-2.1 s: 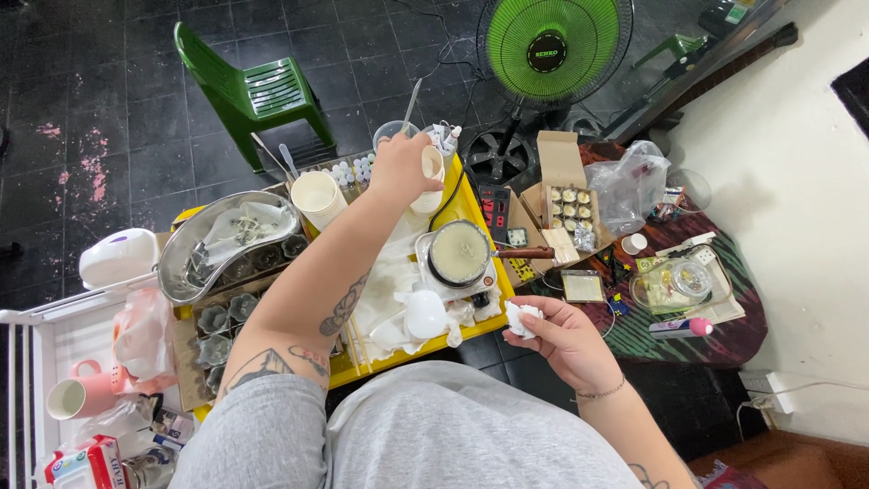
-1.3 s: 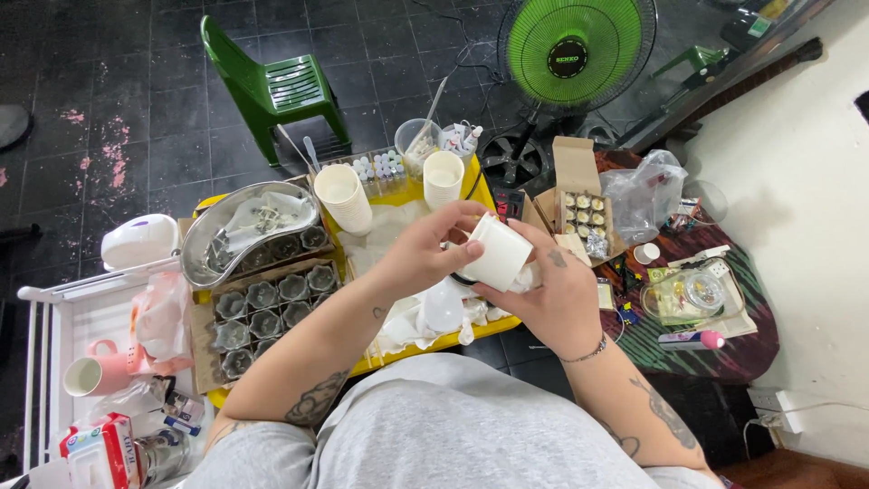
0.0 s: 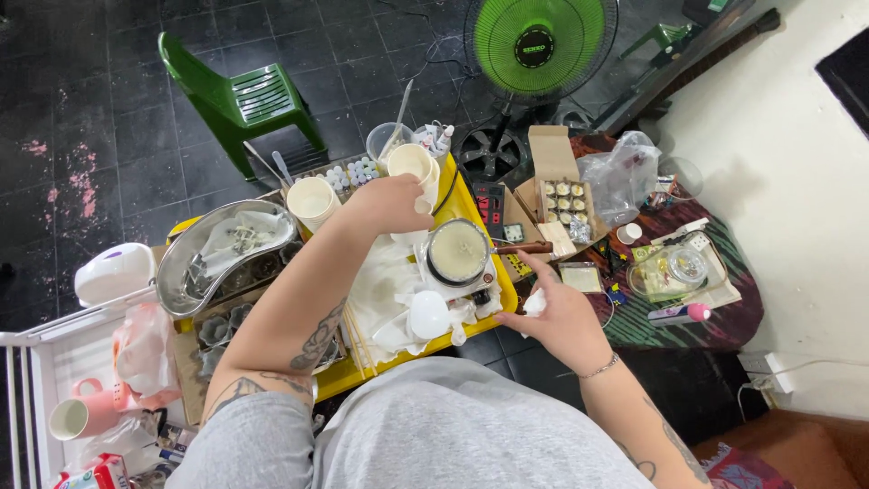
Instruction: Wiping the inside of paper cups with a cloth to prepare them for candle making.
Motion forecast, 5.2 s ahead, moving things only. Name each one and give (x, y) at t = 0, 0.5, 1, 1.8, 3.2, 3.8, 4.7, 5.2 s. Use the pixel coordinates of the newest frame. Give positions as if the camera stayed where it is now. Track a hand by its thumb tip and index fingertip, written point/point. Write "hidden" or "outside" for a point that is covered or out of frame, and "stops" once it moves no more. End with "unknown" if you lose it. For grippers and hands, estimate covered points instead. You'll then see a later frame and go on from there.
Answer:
white paper cup: (414, 221) (414, 217) (384, 241) (401, 272) (388, 340) (369, 350) (361, 327) (367, 326)
white wiping cloth: (535, 303) (513, 311) (463, 323) hidden (392, 331) hidden hidden hidden
left hand: (429, 223)/(417, 203) (432, 220)/(425, 192) (395, 264)/(381, 204) (408, 299)/(403, 237) (414, 381)/(399, 310) (391, 395)/(381, 317) (370, 359)/(357, 303) (348, 283)/(378, 295)
right hand: (497, 323)/(519, 254) (481, 333)/(490, 269) (435, 358)/(440, 269) (411, 347)/(415, 303) (405, 346)/(400, 350) (414, 410)/(389, 386) (410, 372)/(388, 351) (391, 354)/(366, 329)

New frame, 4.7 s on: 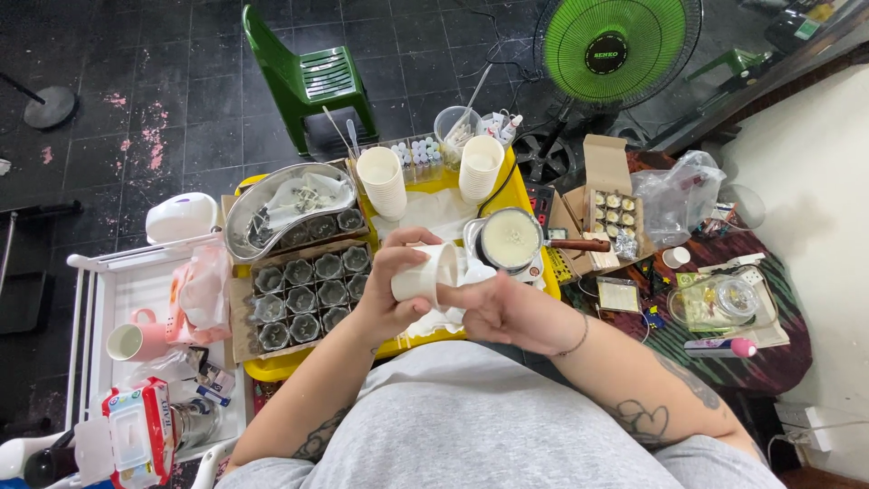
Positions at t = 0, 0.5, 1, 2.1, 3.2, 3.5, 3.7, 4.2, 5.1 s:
white paper cup: (425, 277) (423, 284) (419, 278) (413, 286) (421, 271) (431, 279) (433, 290) (427, 271) (466, 266)
white wiping cloth: hidden hidden hidden hidden (435, 282) (468, 275) (446, 284) (454, 263) (449, 286)
left hand: (430, 308)/(424, 255) (412, 240)/(437, 257) (399, 242)/(422, 248) (399, 242)/(423, 258) (407, 279)/(419, 235) (405, 241)/(432, 248) (413, 245)/(442, 264) (420, 274)/(416, 234) (454, 298)/(467, 279)
right hand: (466, 326)/(441, 309) (446, 310)/(426, 283) (450, 287)/(460, 332) (444, 307)/(426, 283) (456, 323)/(430, 312) (489, 307)/(472, 278) (475, 318)/(463, 292) (485, 303)/(449, 282) (453, 313)/(444, 301)

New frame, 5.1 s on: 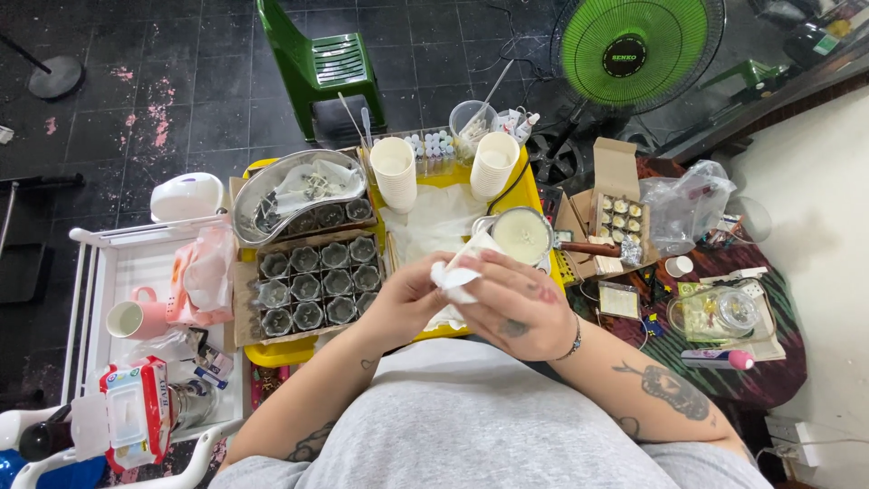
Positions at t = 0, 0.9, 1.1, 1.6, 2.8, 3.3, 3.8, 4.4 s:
white paper cup: (471, 261) (490, 312) (475, 289) (454, 253) (385, 150) stops
white paper cup: (497, 151) (497, 151) (497, 151) (497, 151) (497, 151) (505, 138) (516, 134) (504, 150)
white wiping cloth: (455, 280) (472, 264) (472, 265) (473, 265) (561, 255) (558, 276) (568, 287) (539, 310)
left hand: (459, 292)/(473, 274) (471, 299)/(474, 310) (458, 287)/(463, 289) (447, 288)/(461, 284) (386, 174)/(378, 170) (491, 176)/(481, 133) (516, 171)/(503, 108) (493, 200)/(482, 128)
right hand: (458, 307)/(449, 294) (497, 259)/(477, 264) (496, 274)/(467, 271) (481, 290)/(475, 266) (578, 273)/(564, 263) (578, 293)/(566, 283) (587, 303)/(574, 290) (528, 317)/(537, 311)

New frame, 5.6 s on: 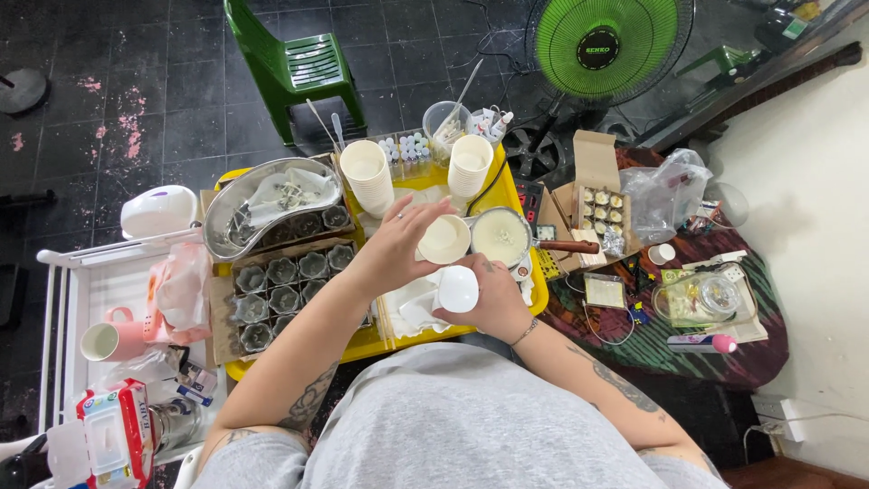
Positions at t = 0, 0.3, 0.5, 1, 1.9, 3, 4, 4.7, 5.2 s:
white paper cup: (443, 239) (428, 236) (422, 255) (439, 307) (441, 290) (436, 304) (427, 296) (417, 289) (418, 287)
white wiping cloth: hidden hidden (534, 272) (451, 284) hidden hidden hidden hidden (457, 293)
left hand: (445, 269)/(447, 204) (442, 263)/(417, 188) (441, 286)/(413, 207) (462, 349)/(442, 270) (473, 333)/(452, 274) (441, 268)/(459, 272) (437, 272)/(439, 257) (410, 247)/(436, 255) (444, 302)/(433, 262)
right hand: (436, 317)/(455, 267) (465, 335)/(480, 267) (539, 278)/(544, 258) (465, 311)/(445, 299) (458, 280)/(469, 268) (461, 318)/(456, 326) (447, 310)/(429, 280) (463, 309)/(433, 298) (457, 315)/(445, 298)

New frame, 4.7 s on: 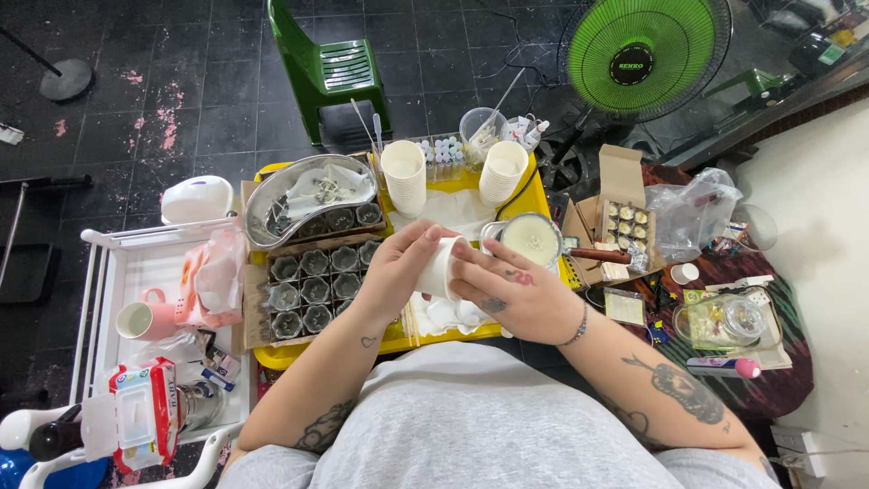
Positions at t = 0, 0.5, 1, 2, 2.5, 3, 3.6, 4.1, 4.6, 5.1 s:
white paper cup: (440, 268) (443, 261) (438, 254) (457, 270) (447, 271) (452, 290) (456, 269) (454, 262) (466, 282) (465, 286)
white wiping cloth: hidden (475, 281) hidden hidden hidden (481, 278) hidden hidden (501, 255) (511, 268)
left hand: (432, 232)/(456, 242) (463, 285)/(455, 245) (433, 250)/(442, 227) (436, 244)/(463, 249) (429, 238)/(456, 247) (440, 244)/(466, 273) (439, 239)/(458, 248) (448, 250)/(458, 237) (474, 290)/(469, 245) (456, 263)/(478, 259)
right hand: (481, 296)/(451, 282) (474, 302)/(462, 286) (467, 303)/(448, 284) (484, 297)/(459, 285) (453, 313)/(444, 292) (497, 296)/(468, 293) (481, 289)/(466, 290) (482, 262)/(476, 254) (475, 306)/(464, 296) (493, 307)/(478, 295)

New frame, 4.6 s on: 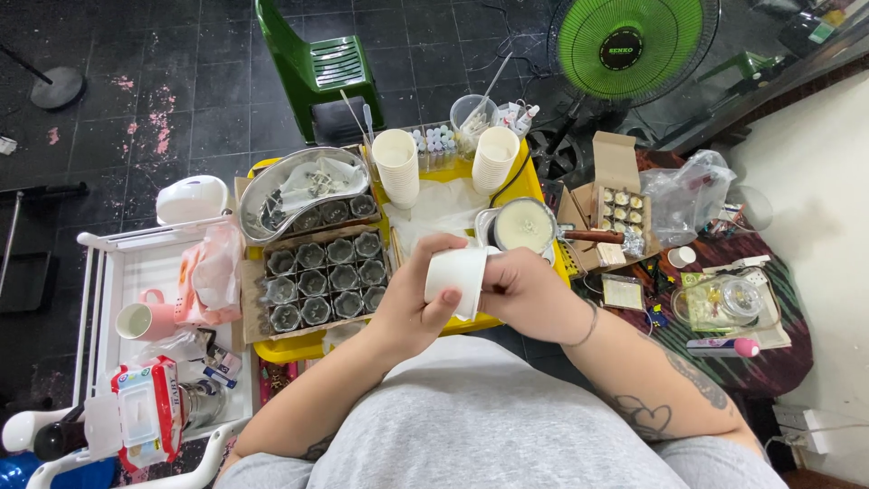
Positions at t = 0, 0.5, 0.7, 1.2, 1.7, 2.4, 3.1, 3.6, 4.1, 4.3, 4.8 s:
white paper cup: (455, 281) (455, 285) (458, 278) (444, 270) (442, 278) (438, 269) (460, 280) (445, 238) (392, 143) (387, 148) (386, 153)
white wiping cloth: (490, 253) (499, 266) hidden hidden hidden hidden (499, 264) (553, 249) (543, 299) (547, 315) (540, 310)
left hand: (463, 289)/(458, 245) (445, 263)/(467, 258) (458, 262)/(468, 250) (450, 271)/(443, 241) (420, 243)/(448, 254) (436, 257)/(444, 245) (440, 242)/(471, 258) (407, 229)/(430, 220) (407, 165)/(381, 138) (403, 168)/(377, 146) (405, 188)/(370, 156)
right hand: (465, 305)/(454, 295) (483, 306)/(468, 293) (468, 285)/(466, 271) (459, 291)/(482, 270) (478, 307)/(477, 300) (463, 298)/(476, 296) (487, 280)/(485, 284) (567, 265)/(587, 258) (559, 301)/(555, 282) (562, 315)/(559, 301) (540, 319)/(543, 309)

